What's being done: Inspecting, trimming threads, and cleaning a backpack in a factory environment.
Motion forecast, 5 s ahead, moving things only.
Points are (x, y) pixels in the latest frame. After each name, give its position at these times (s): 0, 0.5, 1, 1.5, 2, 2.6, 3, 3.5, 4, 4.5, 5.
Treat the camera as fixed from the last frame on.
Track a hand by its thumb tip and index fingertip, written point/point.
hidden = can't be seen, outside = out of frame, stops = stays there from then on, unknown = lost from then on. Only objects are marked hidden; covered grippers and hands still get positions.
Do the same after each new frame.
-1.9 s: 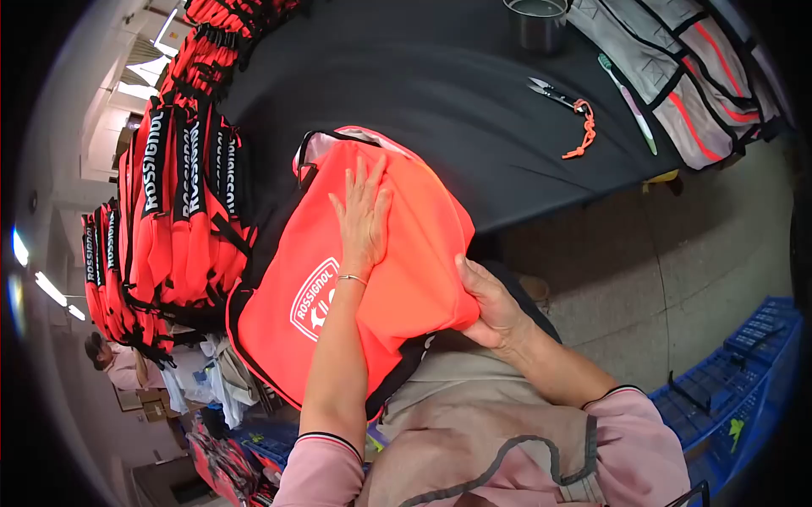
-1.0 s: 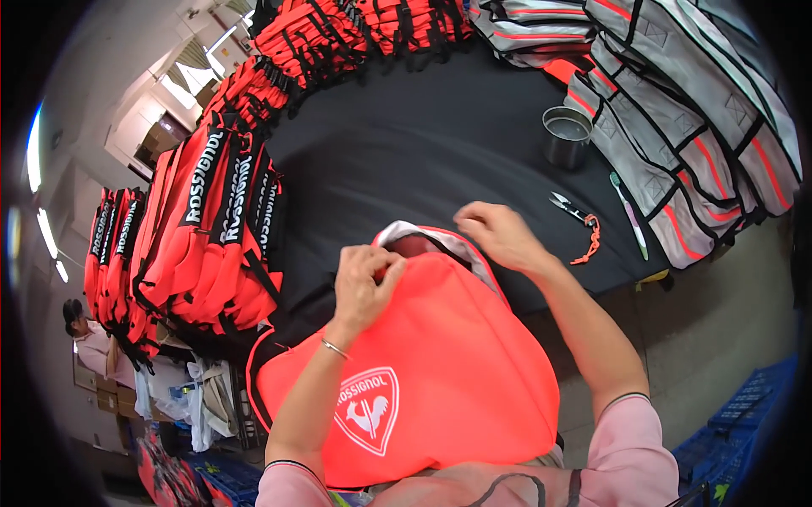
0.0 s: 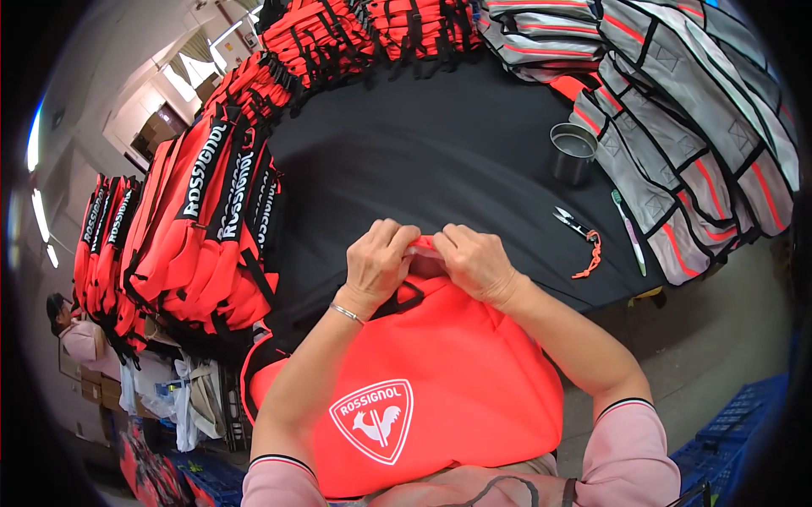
neon red Rossignol backpack: (419, 374) (416, 368) (410, 371) (414, 380) (410, 386) (419, 368) (425, 371) (421, 347) (404, 375) (409, 370) (412, 367)
left hand: (408, 245)/(413, 239) (398, 253)/(404, 245) (417, 284)/(421, 263) (419, 280)/(426, 260) (411, 286)/(422, 264) (367, 247)/(383, 227) (373, 223)/(386, 194) (473, 391)/(464, 389) (505, 396)/(490, 387) (505, 403)/(479, 386) (487, 382)/(475, 374)
right hand: (444, 250)/(449, 250) (449, 256)/(452, 259) (460, 268)/(464, 276) (443, 313)/(445, 317) (447, 309)/(452, 319) (475, 263)/(475, 257) (500, 351)/(493, 354) (515, 342)/(507, 349) (506, 391)/(504, 401) (517, 400)/(513, 410) (501, 416)/(510, 421)

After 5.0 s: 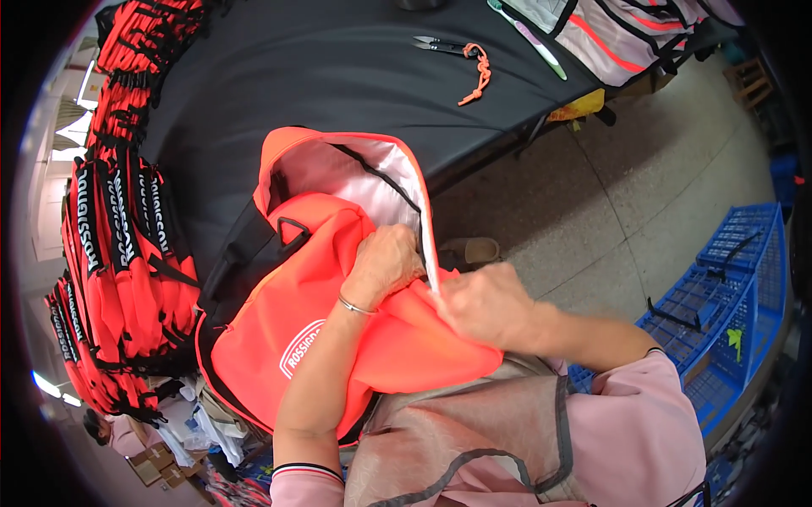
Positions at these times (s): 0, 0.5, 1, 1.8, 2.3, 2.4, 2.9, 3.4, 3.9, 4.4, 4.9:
neon red Rossignol backpack: (330, 281) (343, 298) (334, 301) (341, 323) (306, 325) (295, 315) (315, 189) (278, 255) (248, 237) (254, 222) (168, 224)
left hand: (422, 263)/(406, 258) (445, 255)/(437, 262) (423, 275)/(427, 281) (415, 279)/(427, 303) (374, 299)/(390, 298) (290, 287)/(318, 281) (209, 343)/(202, 326) (264, 368)/(244, 344) (361, 338)/(333, 313) (368, 334)/(353, 319) (141, 281)/(119, 274)
right hand: (444, 301)/(460, 303) (452, 241)/(481, 256) (425, 280)/(440, 288) (431, 284)/(460, 299) (418, 281)/(448, 280) (366, 235)/(402, 224) outside outside/(341, 15) (346, 227)/(351, 204) (418, 310)/(409, 287) (185, 232)/(157, 233)

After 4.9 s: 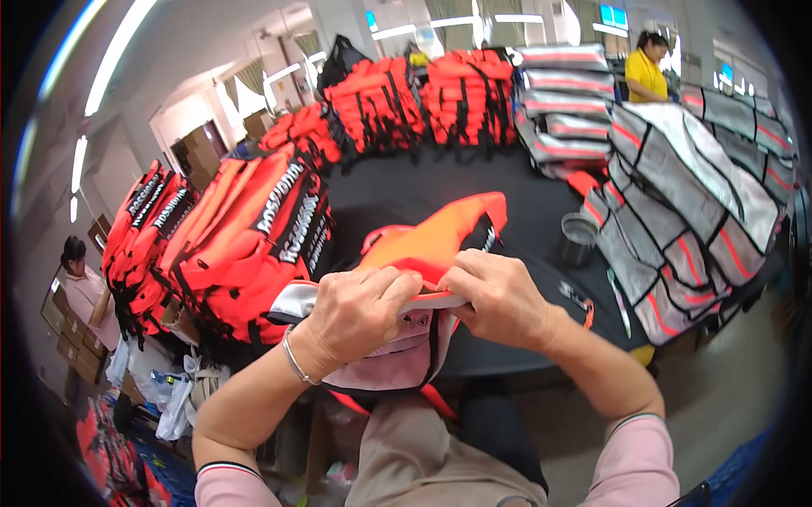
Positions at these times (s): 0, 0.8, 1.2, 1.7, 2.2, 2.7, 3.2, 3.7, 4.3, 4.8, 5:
neon red Rossignol backpack: (406, 285) (393, 293) (412, 287) (429, 315) (418, 360) (420, 364) (399, 331) (416, 330) (408, 333) (428, 304) (395, 290)
left hand: (411, 301)/(408, 285) (384, 274)/(380, 279) (323, 348)/(320, 307) (363, 389)/(357, 373) (414, 475)/(419, 450) (396, 472)/(402, 457) (387, 346)/(397, 334) (390, 300)/(386, 305) (351, 277)/(322, 229) (285, 245)/(290, 171) (211, 187)/(220, 116)
right hand: (450, 304)/(451, 294) (439, 220)/(427, 197) (447, 192)/(448, 178) (575, 267)/(561, 232) (454, 467)/(444, 447) (432, 475)/(428, 454) (435, 349)/(436, 351) (432, 277)/(437, 284) (432, 256)/(441, 276) (563, 224)/(563, 205) (571, 93)/(572, 81)

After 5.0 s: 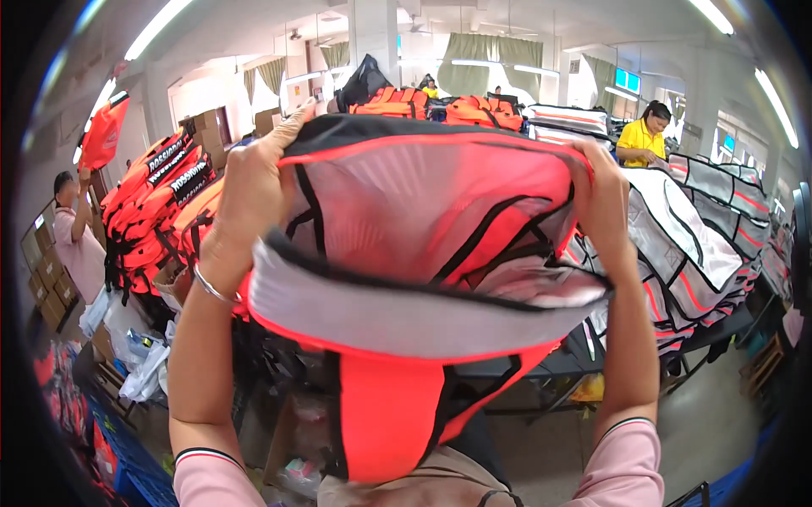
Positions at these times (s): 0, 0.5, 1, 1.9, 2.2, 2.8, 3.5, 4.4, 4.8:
neon red Rossignol backpack: (425, 273) (402, 356) (404, 377) (412, 344) (411, 349) (412, 342) (403, 367) (413, 364) (402, 357)
left hand: (283, 161)/(310, 106) (309, 275)/(314, 274) (342, 338)/(344, 329) (427, 274)/(437, 256) (419, 303)/(436, 281) (427, 285)/(444, 257) (423, 378)/(422, 369) (437, 329)/(441, 330) (336, 278)/(343, 270)
right hand: (569, 155)/(571, 146) (474, 216)/(474, 223) (458, 335)/(461, 331) (465, 272)/(457, 255) (468, 304)/(456, 280) (469, 290)/(463, 268) (447, 382)/(443, 374) (426, 303)/(428, 314) (472, 298)/(473, 307)

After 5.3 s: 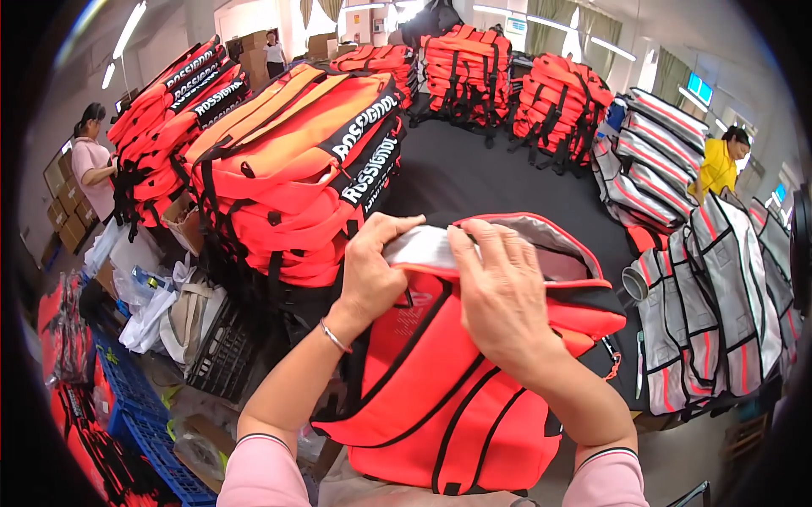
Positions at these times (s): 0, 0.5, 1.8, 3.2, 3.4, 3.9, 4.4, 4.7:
neon red Rossignol backpack: (457, 361) (453, 378) (461, 383) (455, 353) (462, 353) (457, 366) (463, 362) (456, 373)
left hand: (409, 254)/(418, 221) (422, 294)/(409, 258) (441, 379)/(464, 331) (363, 241)/(389, 231) (380, 213)/(372, 199) (399, 298)/(404, 269) (462, 201)/(449, 177) (451, 237)/(450, 227)
right hand: (467, 275)/(463, 229) (452, 295)/(442, 260) (441, 323)/(452, 324) (517, 283)/(528, 244) (529, 234)/(539, 219) (517, 334)/(504, 313) (528, 201)/(531, 210) (501, 251)/(505, 243)

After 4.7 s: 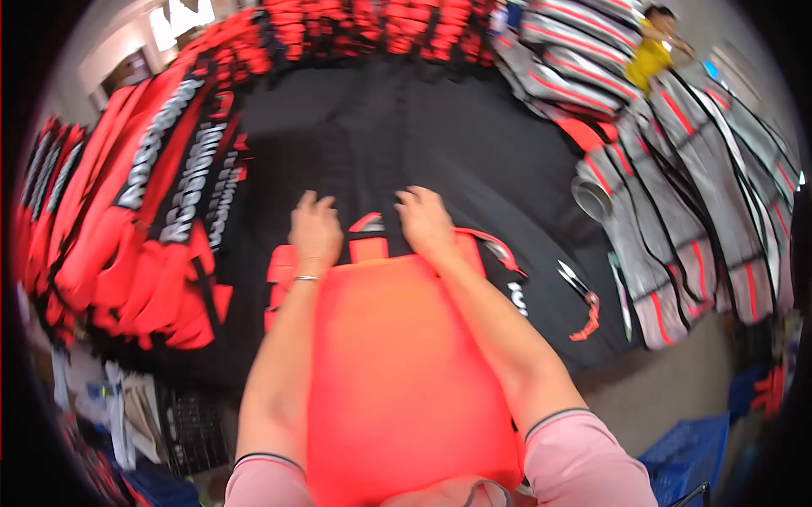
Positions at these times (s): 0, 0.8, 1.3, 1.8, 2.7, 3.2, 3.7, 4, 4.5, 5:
neon red Rossignol backpack: (400, 368) (392, 387) (392, 387) (386, 389) (393, 385) (389, 389) stops
thread snips with orange cord: (577, 283) (560, 291) (463, 239) (439, 275) (467, 249) (455, 258) (457, 260) (456, 260) (455, 259) (407, 289)
left hand: (330, 212)/(325, 199) (457, 310)/(442, 265) (465, 348)/(456, 306) (366, 295)/(358, 263) (407, 299)/(410, 271) (418, 326)/(419, 302) (375, 299)/(364, 293) (373, 295)/(359, 292) (384, 289)/(377, 299) (363, 296)/(355, 292)
right hand: (398, 206)/(401, 192) (560, 302)/(566, 287) (446, 244)/(461, 225) (422, 273)/(421, 256) (455, 257)/(464, 258) (440, 276)/(454, 259) (445, 275)/(455, 261) (444, 274)/(452, 259) (444, 271)/(450, 255) (405, 291)/(413, 275)

